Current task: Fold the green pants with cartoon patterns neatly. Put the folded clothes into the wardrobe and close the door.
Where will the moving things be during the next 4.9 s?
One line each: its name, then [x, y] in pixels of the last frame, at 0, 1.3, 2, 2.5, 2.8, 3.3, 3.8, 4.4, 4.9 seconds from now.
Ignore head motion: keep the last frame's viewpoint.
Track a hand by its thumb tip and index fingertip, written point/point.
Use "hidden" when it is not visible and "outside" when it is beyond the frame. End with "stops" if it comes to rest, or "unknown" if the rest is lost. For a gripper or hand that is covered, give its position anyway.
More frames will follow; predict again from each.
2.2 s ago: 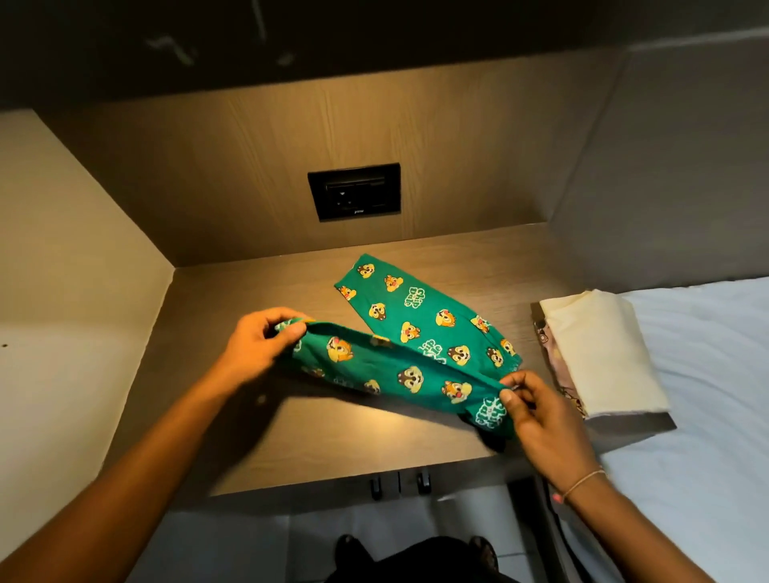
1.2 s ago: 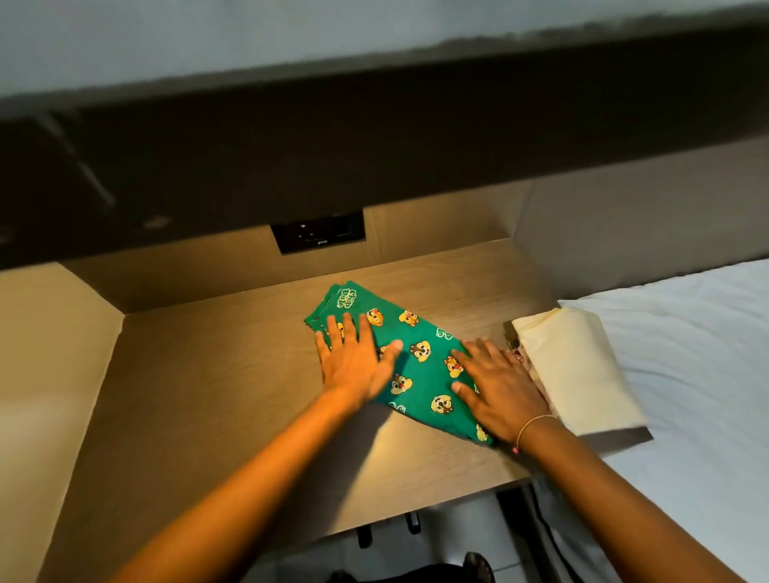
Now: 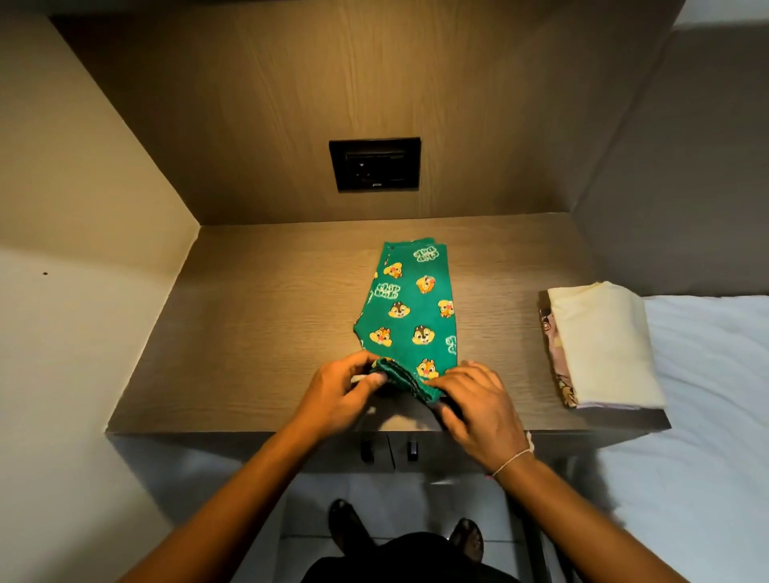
green cartoon-patterned pants: [411, 319] [412, 329] [604, 340] [590, 337] [597, 338] [558, 330] [373, 335] [371, 330] [465, 336]
stack of folded cream and pink clothes: [601, 346] [601, 346] [601, 346] [601, 346] [597, 400] [556, 396] [369, 402] [361, 398] [457, 465]
left hand: [380, 376]/[391, 364] [393, 322]/[382, 282] [591, 335]/[574, 282] [599, 344]/[578, 303] [582, 336]/[550, 306] [548, 331]/[526, 301] [347, 344]/[337, 316] [349, 335]/[336, 295] [430, 364]/[420, 285]
right hand: [436, 405]/[431, 380] [440, 335]/[445, 310] [644, 345]/[675, 322] [615, 332]/[633, 302] [639, 344]/[661, 325] [583, 332]/[580, 321] [383, 349]/[407, 314] [369, 341]/[400, 299] [502, 361]/[564, 277]

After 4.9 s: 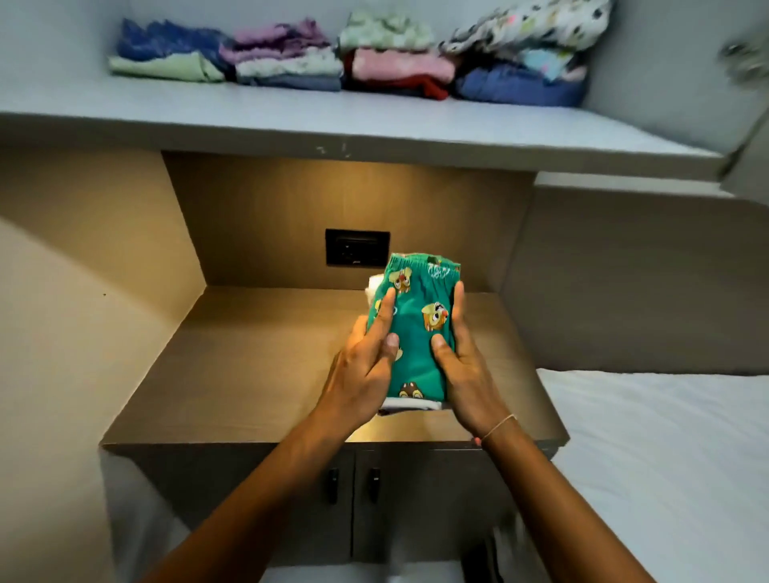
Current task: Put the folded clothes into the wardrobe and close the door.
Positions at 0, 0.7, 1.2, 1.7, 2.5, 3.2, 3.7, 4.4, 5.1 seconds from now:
green cartoon-patterned pants: [416, 327] [582, 23] [545, 85] [553, 84] [551, 91] stops
stack of folded cream and pink clothes: [411, 404] [597, 115] [574, 124] [553, 123] stops
left hand: [395, 332]/[391, 289] outside [510, 52]/[502, 62] [447, 108]/[429, 100] [373, 4]/outside unknown
right hand: [435, 330]/[461, 280] outside [602, 41]/[606, 22] [557, 73]/[554, 66] outside unknown

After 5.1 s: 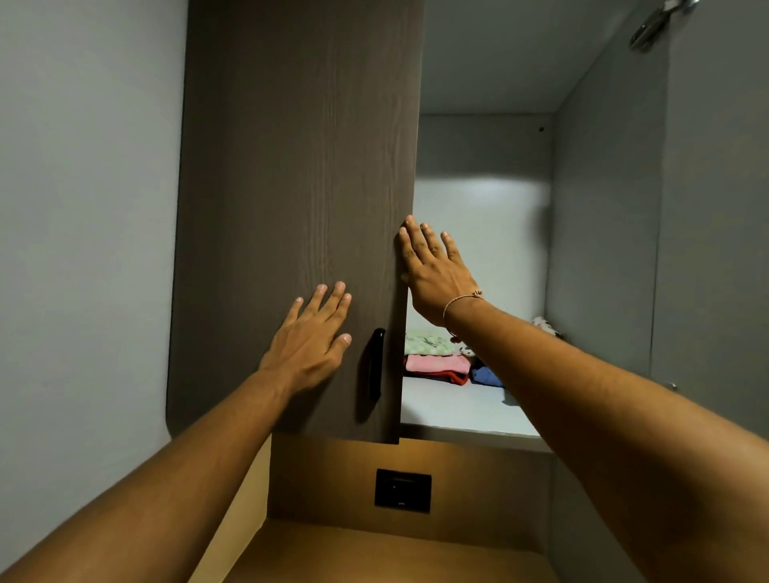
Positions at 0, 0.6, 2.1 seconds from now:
brown wardrobe door with black handle: [294, 222] [323, 225] [323, 225]
brown wardrobe door with black handle: [717, 228] [717, 228] [539, 215]
left hand: [347, 331]/[344, 290] [667, 327]/[684, 248] [345, 332]/[338, 292]
right hand: [408, 271]/[406, 229] outside [483, 359]/[474, 296]

